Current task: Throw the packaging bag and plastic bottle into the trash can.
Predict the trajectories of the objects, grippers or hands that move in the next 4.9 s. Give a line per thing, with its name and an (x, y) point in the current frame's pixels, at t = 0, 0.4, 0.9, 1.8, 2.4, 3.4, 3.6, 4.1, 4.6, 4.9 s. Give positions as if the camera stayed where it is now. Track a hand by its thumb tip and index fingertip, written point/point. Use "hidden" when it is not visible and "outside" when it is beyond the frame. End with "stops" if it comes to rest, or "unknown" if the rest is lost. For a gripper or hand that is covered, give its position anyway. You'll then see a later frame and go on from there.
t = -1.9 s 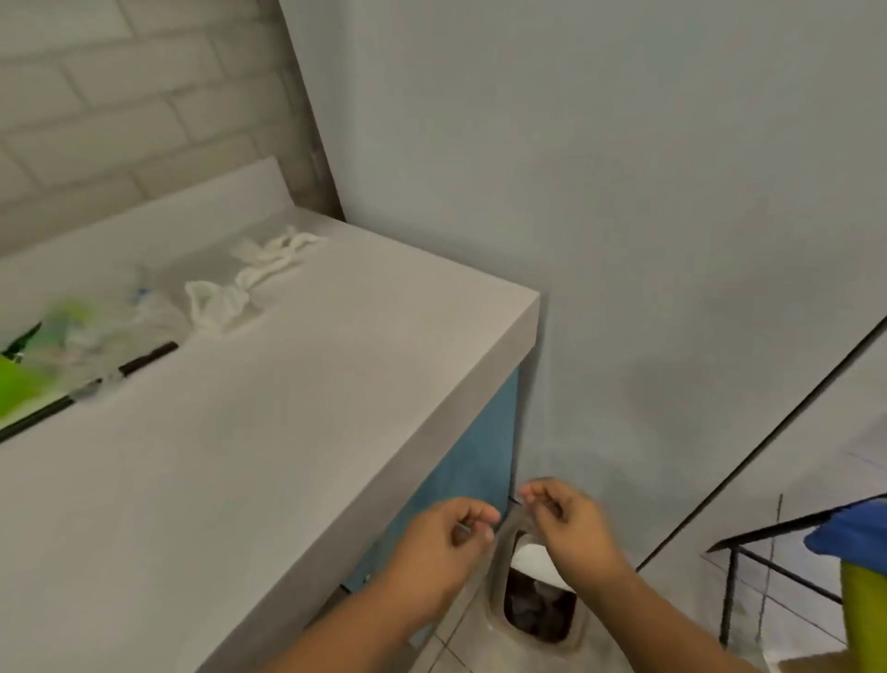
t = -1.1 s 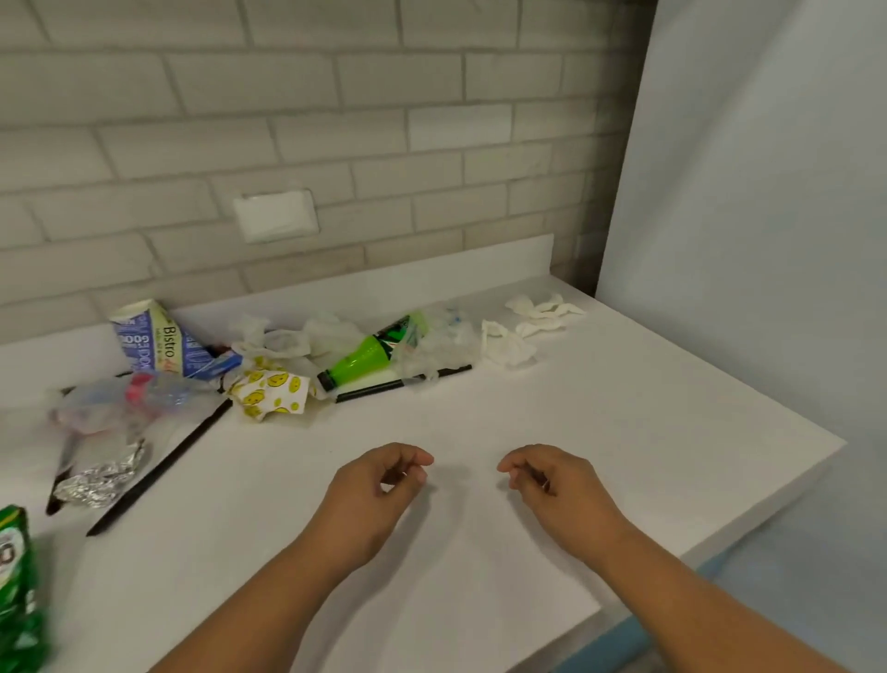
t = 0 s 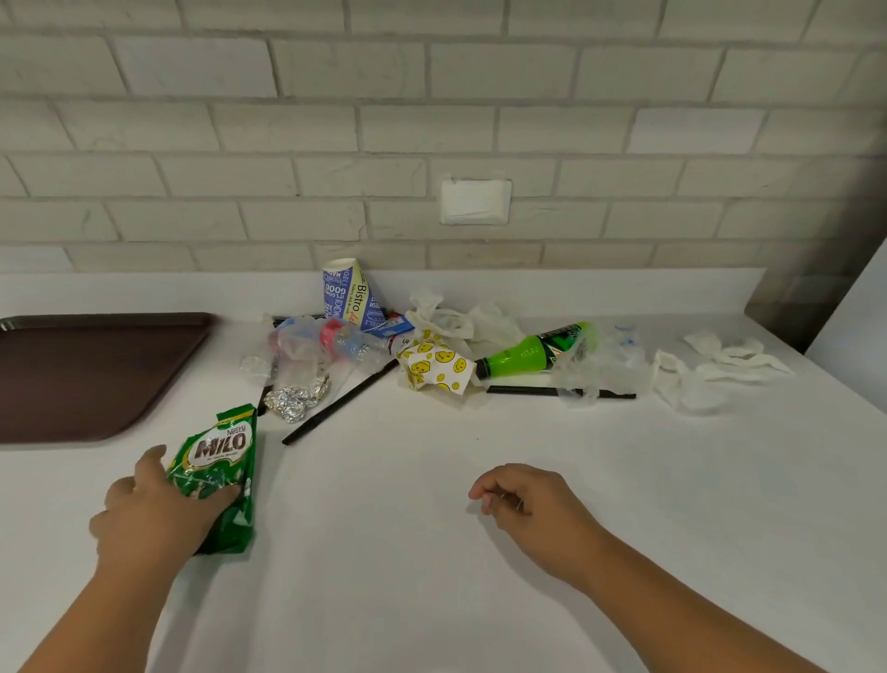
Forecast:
green Milo packaging bag: (215, 486) (236, 522) (429, 492) (506, 483) (503, 486) (505, 477) (516, 477) (652, 542) outside outside
clear plastic bottle with blue and pink label: (349, 341) (349, 341) (349, 341) (353, 336) (366, 331) (391, 322) (440, 382) (513, 464) outside outside
left hand: (239, 492)/(159, 457) (199, 498)/(172, 473) (381, 475)/(388, 464) (399, 342)/(380, 335) (370, 350)/(353, 337) (412, 342)/(389, 289) (457, 407)/(445, 344) (509, 491)/(528, 408) outside outside
right hand: (491, 495)/(469, 500) (477, 502)/(454, 505) (455, 488)/(447, 478) (533, 486)/(521, 466) (532, 487)/(519, 473) (536, 483)/(524, 469) (547, 482)/(535, 464) (699, 551)/(684, 540) outside outside

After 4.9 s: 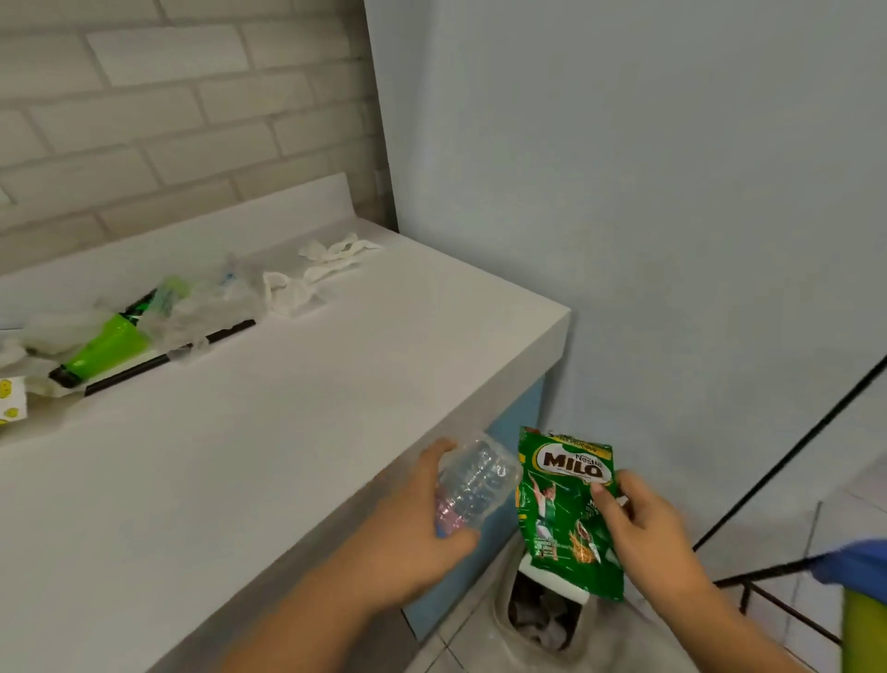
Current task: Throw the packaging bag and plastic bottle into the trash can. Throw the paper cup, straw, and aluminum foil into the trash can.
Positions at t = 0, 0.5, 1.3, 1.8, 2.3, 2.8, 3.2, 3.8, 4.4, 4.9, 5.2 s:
green Milo packaging bag: (568, 511) (546, 587) (535, 620) (537, 631) (537, 631) (537, 631) (537, 631) (537, 631) (537, 631) (537, 631) hidden
clear plastic bottle with blue and pink label: (468, 488) (476, 557) (478, 607) (478, 607) (506, 608) (538, 622) (527, 606) (524, 607) (524, 607) hidden hidden
left hand: (477, 527)/(470, 438) (493, 580)/(477, 534) (488, 626)/(482, 586) (485, 629)/(483, 602) (504, 584)/(512, 591) (520, 618)/(510, 604) (490, 617)/(491, 616) (481, 622)/(483, 622) (494, 616)/(494, 613) (485, 557)/(479, 550) (429, 512)/(433, 496)
right hand: (594, 489)/(590, 498) (562, 580)/(567, 576) (548, 617)/(544, 600) (523, 612)/(519, 609) (505, 641)/(518, 615) (528, 629)/(539, 615) (532, 625)/(527, 610) (524, 622)/(518, 594) (546, 597)/(532, 596) (536, 522)/(533, 532) (488, 461)/(487, 470)

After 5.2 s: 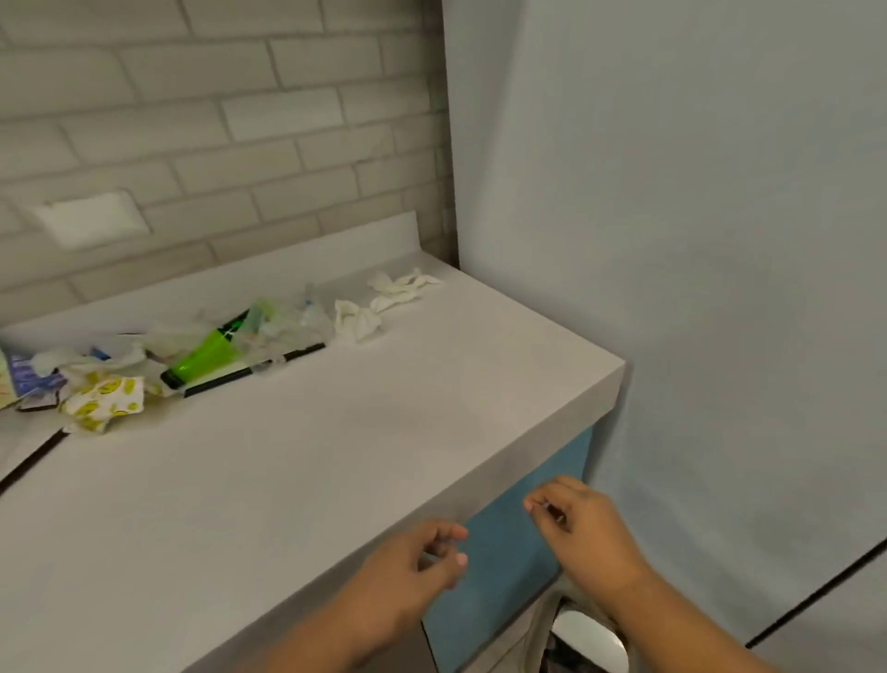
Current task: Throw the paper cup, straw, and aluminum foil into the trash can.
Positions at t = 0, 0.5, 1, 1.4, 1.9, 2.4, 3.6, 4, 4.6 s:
thick black straw: (31, 462) (31, 462) (26, 465) outside outside (84, 486) (133, 488) (177, 473) (177, 479)
thin white bendy straw: hidden (3, 457) (3, 457) (3, 457) (3, 449) (3, 441) (93, 513) (141, 484) (142, 484)
crushed smiley-face paper cup: (105, 400) (105, 400) (105, 400) (105, 400) (105, 400) (105, 400) (105, 400) (123, 404) (64, 453)
left hand: (464, 550)/(469, 534) (162, 543)/(178, 529) outside outside outside outside (41, 514)/(43, 519) (116, 431)/(95, 367) (57, 458)/(54, 420)
right hand: (526, 507)/(524, 516) (316, 488)/(303, 500) (86, 525)/(78, 538) (25, 523)/(19, 533) outside (21, 493)/(27, 501) (57, 463)/(48, 473) (110, 448)/(95, 456) (108, 454)/(98, 463)

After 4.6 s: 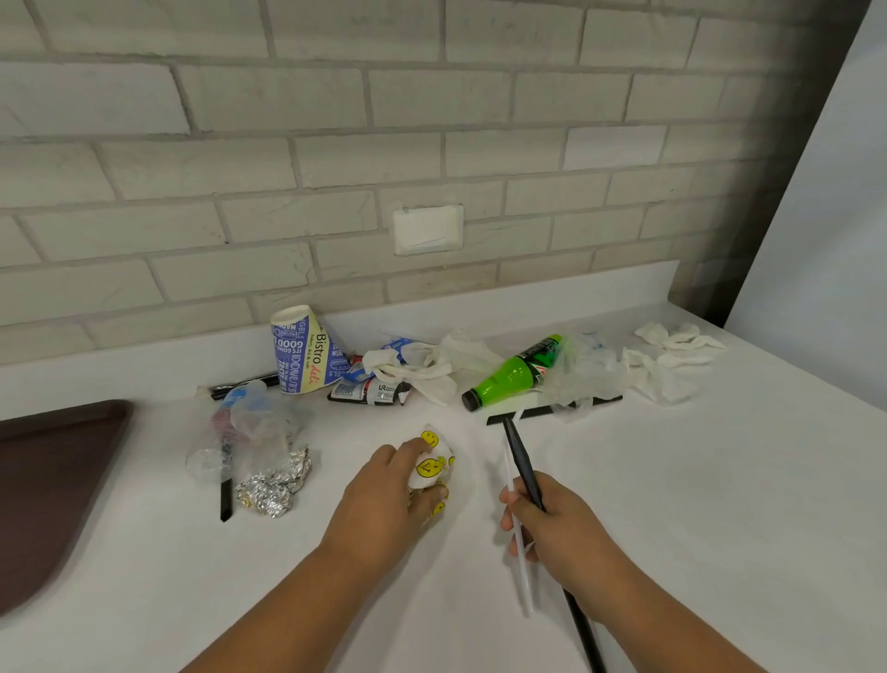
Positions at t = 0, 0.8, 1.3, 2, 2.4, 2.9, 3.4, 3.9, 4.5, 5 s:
thick black straw: (549, 534) (528, 538) (541, 543) (567, 539) (661, 549) outside outside outside outside outside
thin white bendy straw: (518, 531) (496, 535) (513, 547) (542, 532) (628, 453) outside outside outside outside outside
crushed smiley-face paper cup: (428, 469) (278, 506) (300, 513) (329, 523) (437, 549) (763, 644) outside outside outside outside
crumpled aluminum foil: (274, 486) (293, 466) (320, 491) (342, 456) (448, 468) (675, 511) outside outside outside outside
left hand: (444, 480)/(434, 435) (293, 471)/(267, 500) (320, 464)/(285, 503) (365, 481)/(335, 492) (464, 502)/(435, 504) (720, 565)/(663, 554) outside outside outside outside
right hand: (510, 493)/(499, 501) (490, 501)/(477, 506) (498, 501)/(489, 508) (531, 502)/(515, 498) (623, 473)/(604, 489) outside outside outside outside outside

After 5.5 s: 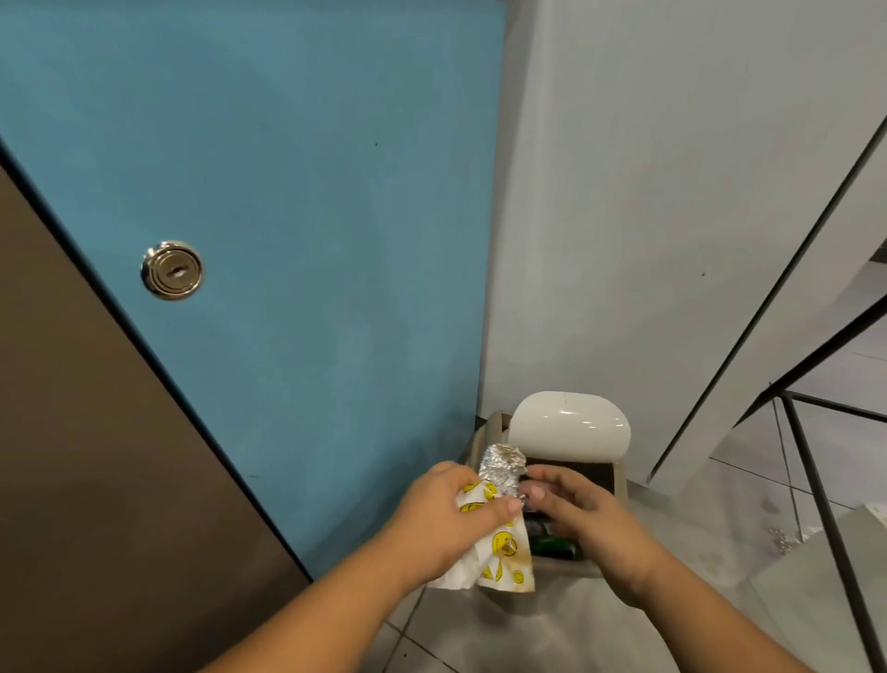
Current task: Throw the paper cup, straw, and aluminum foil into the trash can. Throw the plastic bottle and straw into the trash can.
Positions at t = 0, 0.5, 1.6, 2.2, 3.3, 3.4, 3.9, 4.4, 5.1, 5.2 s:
crushed smiley-face paper cup: (492, 541) (517, 522) (544, 489) (530, 518) (557, 475) (557, 475) hidden hidden hidden hidden
crumpled aluminum foil: (503, 468) (564, 481) hidden hidden hidden hidden hidden hidden hidden hidden
left hand: (519, 499)/(478, 503) (543, 481)/(516, 477) (482, 485)/(475, 468) (426, 515)/(432, 513) (474, 503)/(467, 506) (460, 491)/(462, 491) (464, 18)/outside unknown
right hand: (522, 493)/(520, 473) (553, 492)/(554, 473) (541, 511)/(539, 462) (557, 541)/(525, 474) (519, 514)/(502, 509) (522, 503)/(503, 504) (571, 151)/(566, 138) unknown

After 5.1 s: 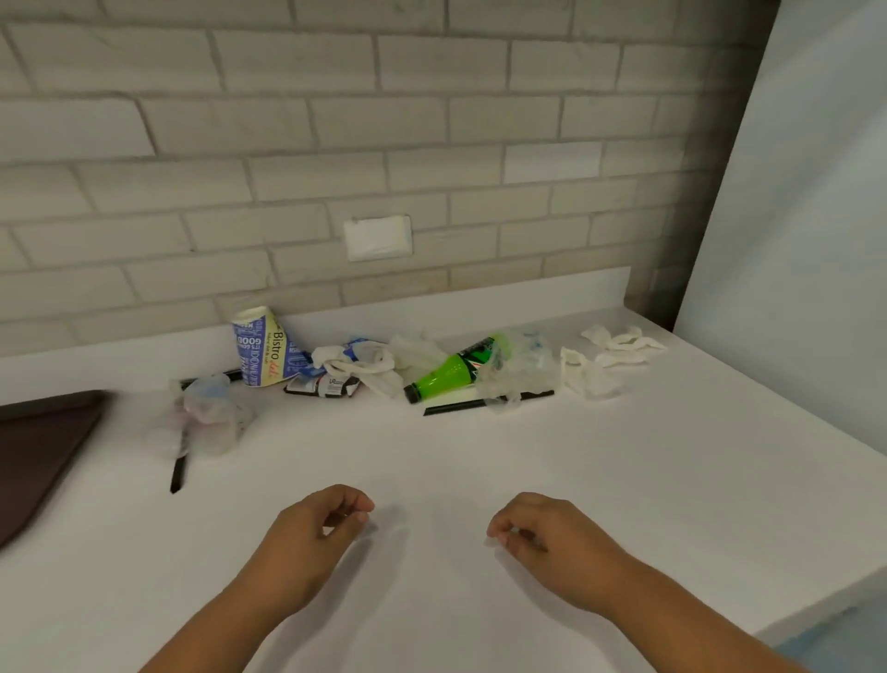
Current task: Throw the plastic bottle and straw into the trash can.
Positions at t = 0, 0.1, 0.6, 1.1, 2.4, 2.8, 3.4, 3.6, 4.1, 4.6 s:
clear plastic bottle with blue and pink label: (191, 411) (191, 411) (171, 405) (185, 419) (387, 427) (389, 425) (384, 429) (384, 429) (389, 428) (441, 435)
thick black straw: (182, 455) (182, 455) (182, 455) (182, 455) (186, 406) (222, 437) (333, 390) (330, 400) (314, 436) (335, 453)
crumpled clear plastic wrapper: (219, 427) (219, 427) (219, 427) (219, 427) (219, 427) (219, 427) (302, 418) (294, 428) (272, 460) (261, 513)
left hand: (363, 516)/(375, 515) (298, 499)/(309, 496) (196, 431)/(168, 398) (187, 443)/(165, 428) (205, 447)/(206, 431) (188, 484)/(166, 453) (329, 461)/(303, 386) (306, 455)/(297, 404) (266, 474)/(269, 475) (288, 499)/(288, 497)
right hand: (502, 534)/(487, 543) (454, 529)/(438, 533) (356, 507)/(344, 511) (354, 504)/(335, 513) (392, 464)/(417, 404) (393, 463)/(418, 403) (390, 466)/(414, 405) (389, 466)/(414, 405) (393, 468)/(418, 407) (442, 481)/(471, 420)

